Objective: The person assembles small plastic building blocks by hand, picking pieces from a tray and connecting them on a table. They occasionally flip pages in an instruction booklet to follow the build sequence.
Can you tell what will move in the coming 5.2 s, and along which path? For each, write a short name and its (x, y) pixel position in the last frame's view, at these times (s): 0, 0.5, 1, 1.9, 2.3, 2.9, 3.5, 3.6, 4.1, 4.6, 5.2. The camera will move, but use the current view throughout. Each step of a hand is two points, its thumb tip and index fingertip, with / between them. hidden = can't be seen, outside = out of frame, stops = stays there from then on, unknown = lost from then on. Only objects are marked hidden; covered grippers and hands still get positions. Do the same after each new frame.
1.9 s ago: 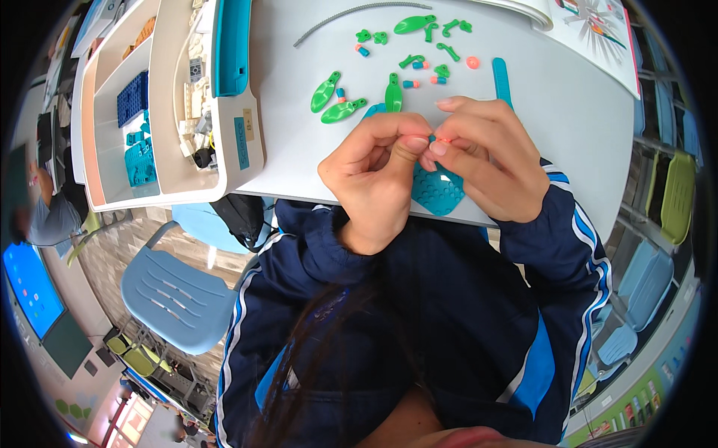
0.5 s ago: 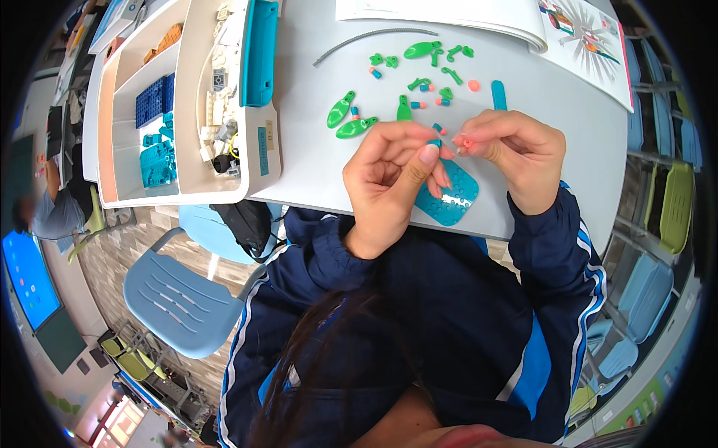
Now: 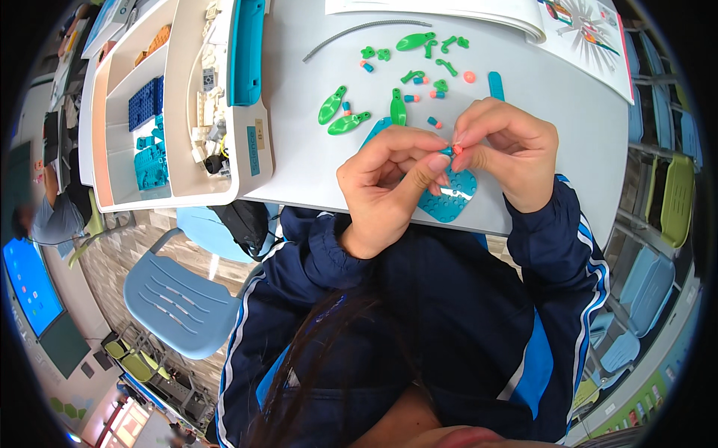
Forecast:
small teal cylinder piece: (447, 151) (451, 157) (440, 149) (448, 170) (451, 168) (441, 141) (430, 116) stops
tiny coral stud piece: (458, 148) (455, 154) (461, 145) (454, 165) (453, 163) (442, 104) (431, 113) stops
round coral piece: (469, 77) (469, 77) (469, 77) (469, 77) (469, 77) (469, 77) (473, 82) (473, 83) (504, 92) (500, 96) (478, 101)
green leaf piece: (331, 105) (331, 105) (331, 105) (331, 105) (331, 105) (331, 105) (331, 105) (331, 105) hidden hidden (357, 104)
left hand: (442, 158)/(437, 141) (444, 165)/(443, 151) (432, 154)/(432, 135) (442, 163)/(436, 160) (435, 157)/(440, 159) (358, 142)/(380, 143) (394, 137)/(391, 114) (393, 134)/(388, 110) (347, 114)/(343, 98) (353, 113)/(354, 92) (362, 121)/(372, 106)
right hand: (457, 160)/(462, 142) (456, 166)/(460, 151) (463, 154)/(464, 137) (453, 167)/(463, 163) (463, 156)/(465, 167) (461, 117)/(450, 99) (482, 92)/(480, 77) (484, 90)/(485, 78) (517, 99)/(494, 77) (515, 103)/(493, 81) (490, 110)/(479, 91)

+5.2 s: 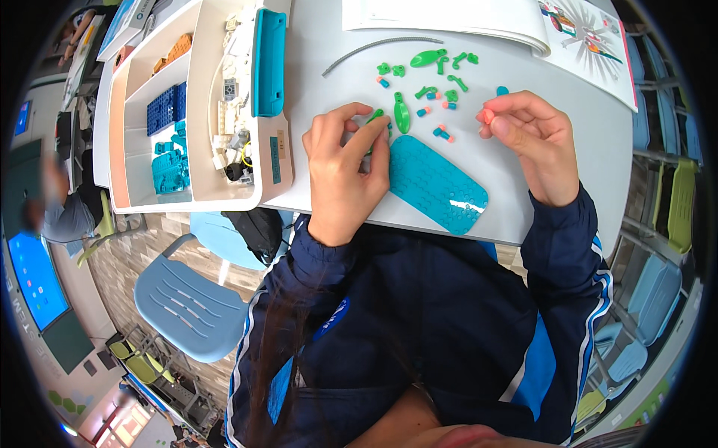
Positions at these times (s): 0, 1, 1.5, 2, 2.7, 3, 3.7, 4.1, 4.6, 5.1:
round coral piece: (487, 115) (487, 136) (484, 154) (482, 156) (480, 157) (479, 149) (478, 147) (484, 153) (488, 115) (479, 107)
small teal cylinder with coral tip: hidden (442, 136) (477, 157) (475, 159) (474, 161) (474, 156) (485, 152) (491, 156) hidden hidden
left hand: (377, 134)/(387, 120) (440, 142)/(444, 126) (468, 168)/(470, 153) (461, 158)/(466, 155) (468, 171)/(471, 146) (461, 166)/(462, 140) (458, 172)/(445, 142) (451, 171)/(442, 149) (440, 165)/(435, 153) (444, 171)/(438, 159)
right hand: (498, 124)/(487, 106) (498, 143)/(484, 124) (488, 158)/(482, 140) (478, 156)/(481, 153) (478, 157)/(475, 144) (483, 155)/(472, 136) (492, 158)/(468, 136) (490, 159)/(469, 148) (487, 126)/(487, 104) (492, 108)/(486, 99)

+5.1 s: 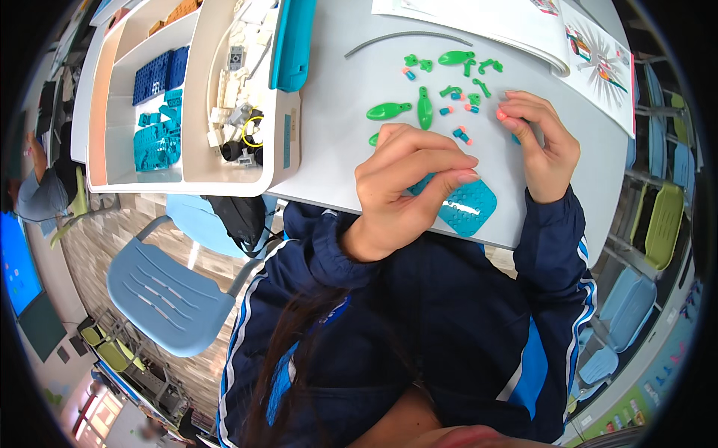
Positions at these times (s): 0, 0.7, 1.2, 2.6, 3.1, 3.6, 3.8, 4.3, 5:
teal brick separator: (516, 137) (524, 125) (528, 130) (527, 127) (519, 125) (520, 120) (542, 114) (536, 116) (525, 112)
left hand: (464, 173)/(463, 160) (469, 181)/(465, 164) (470, 181)/(468, 166) (237, 178)/(212, 149) (237, 189)/(251, 154) (236, 181)/(250, 152) (244, 181)/(257, 157) (261, 176)/(268, 161) (258, 148)/(267, 147)
right hand: (509, 117)/(506, 108) (503, 123)/(506, 107) (505, 115)/(503, 103) (542, 129)/(547, 110) (527, 144)/(537, 136) (532, 135)/(535, 123) (558, 130)/(558, 120) (541, 134)/(546, 123) (524, 132)/(527, 112)

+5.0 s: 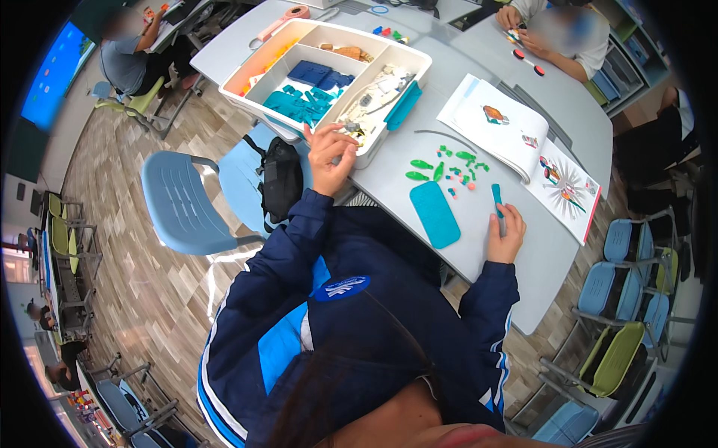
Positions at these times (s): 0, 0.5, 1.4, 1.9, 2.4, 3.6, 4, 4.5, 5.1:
left hand: (353, 146)/(356, 150) (356, 158)/(357, 157) (343, 159)/(345, 139) (292, 100)/(295, 100) (263, 87)/(265, 79) (241, 70)/(235, 65) (232, 66)/(229, 61) (244, 107)/(242, 101) (415, 338)/(418, 338)
right hand: (494, 219)/(500, 207) (497, 223)/(503, 211) (507, 221)/(513, 215) (507, 219)/(511, 215) (505, 219)/(510, 214) (506, 218)/(509, 211) (509, 213)/(518, 207) (566, 225)/(584, 243) (514, 160)/(533, 140)

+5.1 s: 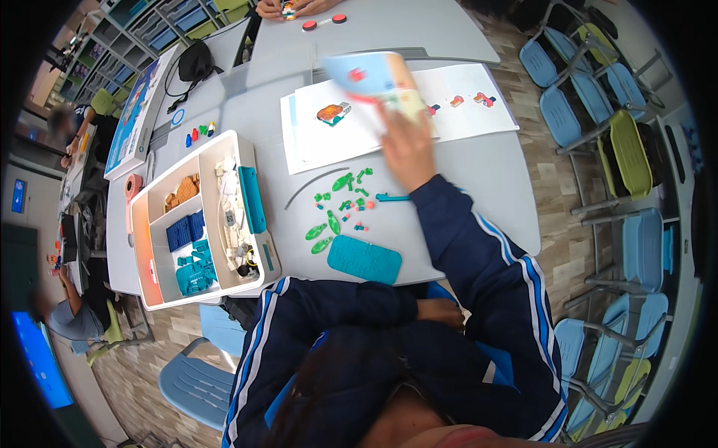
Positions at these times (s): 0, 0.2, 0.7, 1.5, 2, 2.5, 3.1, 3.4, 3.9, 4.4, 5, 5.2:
instruction booklet: (415, 106) (401, 106) (419, 112) (394, 103) (398, 107) (394, 107) (394, 107) (394, 107) (416, 113) (408, 112) (400, 107) (401, 109)
left hand: (451, 335)/(454, 331) (454, 329)/(452, 324) (447, 321)/(444, 311) (447, 320)/(443, 315) (443, 316)/(439, 313) (446, 319)/(442, 311) (447, 330)/(445, 316) (447, 332)/(443, 319) (438, 322)/(436, 315) (439, 316)/(436, 309) (440, 322)/(438, 313) (442, 323)/(439, 314)
right hand: (386, 134)/(382, 103) (336, 178)/(326, 136) (479, 121)/(511, 111) (380, 164)/(380, 127) (384, 159)/(381, 135) (380, 162)/(377, 139) (383, 149)/(382, 137) (388, 144)/(387, 129) (468, 117)/(515, 106) (463, 116)/(492, 96) (386, 159)/(377, 118) (387, 159)/(375, 132)

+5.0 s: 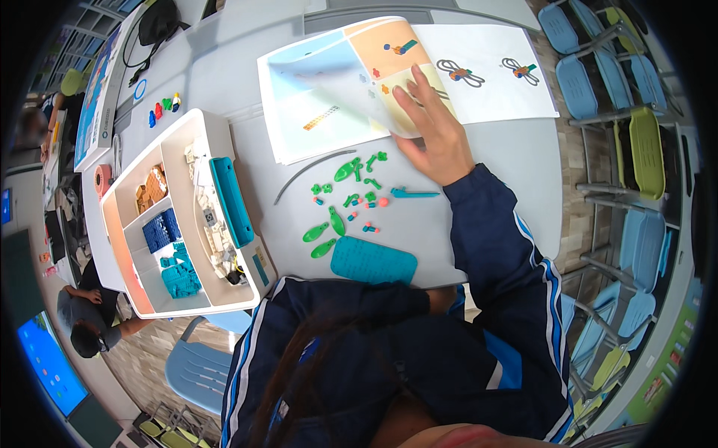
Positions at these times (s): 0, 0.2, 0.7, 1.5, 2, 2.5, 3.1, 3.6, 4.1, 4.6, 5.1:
instruction booklet: (429, 74) (428, 75) (428, 74) (427, 72) (434, 74) (433, 71) (434, 74) (434, 71) (417, 63) (463, 80) (439, 68)
left hand: (442, 300)/(440, 290) (444, 301)/(441, 291) (442, 301)/(440, 290) (448, 303)/(446, 288) (446, 301)/(443, 287) (449, 302)/(446, 288) (455, 299)/(451, 284) (457, 302)/(452, 287) (455, 303)/(451, 287) (461, 299)/(459, 288) (449, 302)/(445, 294)
right hand: (402, 137)/(397, 88) (403, 135)/(390, 103) (400, 130)/(392, 103) (401, 128)/(400, 116) (506, 100)/(540, 102) (329, 137)/(338, 87) (369, 146)/(348, 124) (363, 150)/(354, 126) (489, 51)/(475, 38) (562, 112)/(567, 107) (530, 104)/(554, 96)

